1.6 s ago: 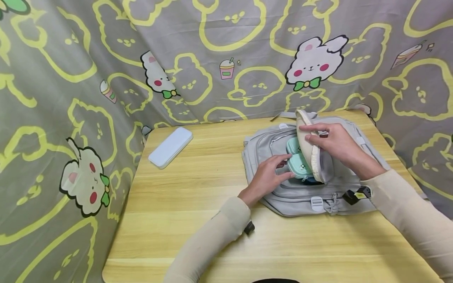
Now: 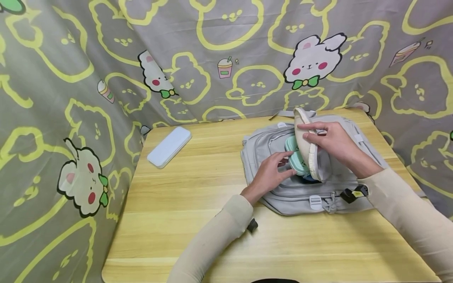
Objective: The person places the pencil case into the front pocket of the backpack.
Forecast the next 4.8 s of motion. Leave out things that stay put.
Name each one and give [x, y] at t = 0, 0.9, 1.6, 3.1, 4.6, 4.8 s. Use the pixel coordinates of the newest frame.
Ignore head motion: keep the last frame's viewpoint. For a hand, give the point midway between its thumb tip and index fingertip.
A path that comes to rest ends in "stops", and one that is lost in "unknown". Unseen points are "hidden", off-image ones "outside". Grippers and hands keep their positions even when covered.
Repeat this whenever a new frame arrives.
left hand: [296, 161] [277, 158] [255, 158] [218, 155] [184, 153] [181, 153]

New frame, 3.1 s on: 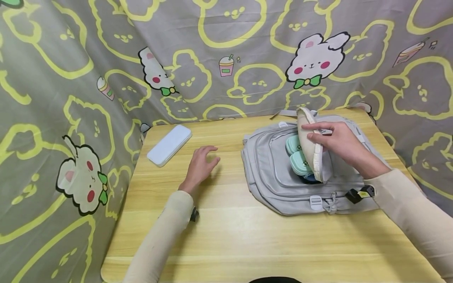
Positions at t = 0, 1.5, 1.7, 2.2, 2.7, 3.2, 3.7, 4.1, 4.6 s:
left hand: [218, 154] [185, 151] [182, 151] [174, 151] [169, 150] [164, 150] stops

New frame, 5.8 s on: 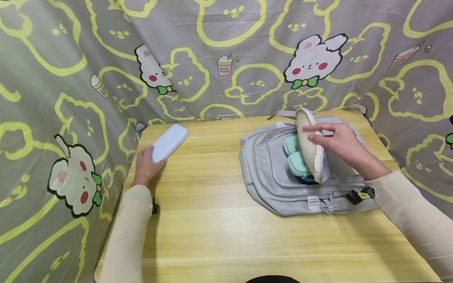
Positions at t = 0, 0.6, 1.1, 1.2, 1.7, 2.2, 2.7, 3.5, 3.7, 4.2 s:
pale blue pencil case: [168, 144] [169, 145] [172, 144] [173, 144] [182, 145] [192, 145] [200, 145] [212, 146] [214, 146] [218, 147]
left hand: [156, 153] [157, 154] [160, 154] [161, 154] [169, 154] [180, 153] [187, 153] [198, 153] [200, 154] [204, 154]

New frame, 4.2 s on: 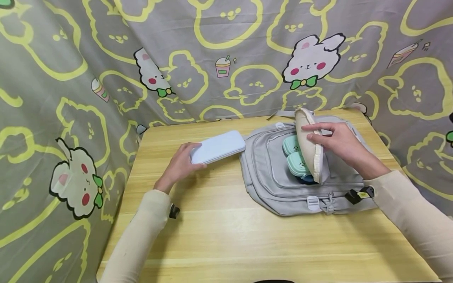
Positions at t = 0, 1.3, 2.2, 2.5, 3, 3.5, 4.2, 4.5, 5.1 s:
pale blue pencil case: [217, 148] [227, 148] [242, 147] [248, 148] [255, 147] [262, 146] [265, 146] [268, 145] [274, 144]
left hand: [203, 155] [212, 154] [226, 153] [232, 153] [240, 152] [246, 152] [248, 151] [251, 150] [259, 147]

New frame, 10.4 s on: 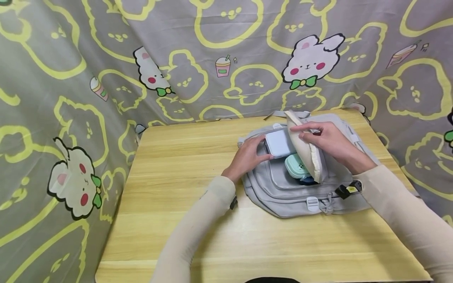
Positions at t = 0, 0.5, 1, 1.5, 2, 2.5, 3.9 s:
left hand: [270, 145] [274, 144] [279, 143] [282, 142] [283, 141] [276, 139] unknown

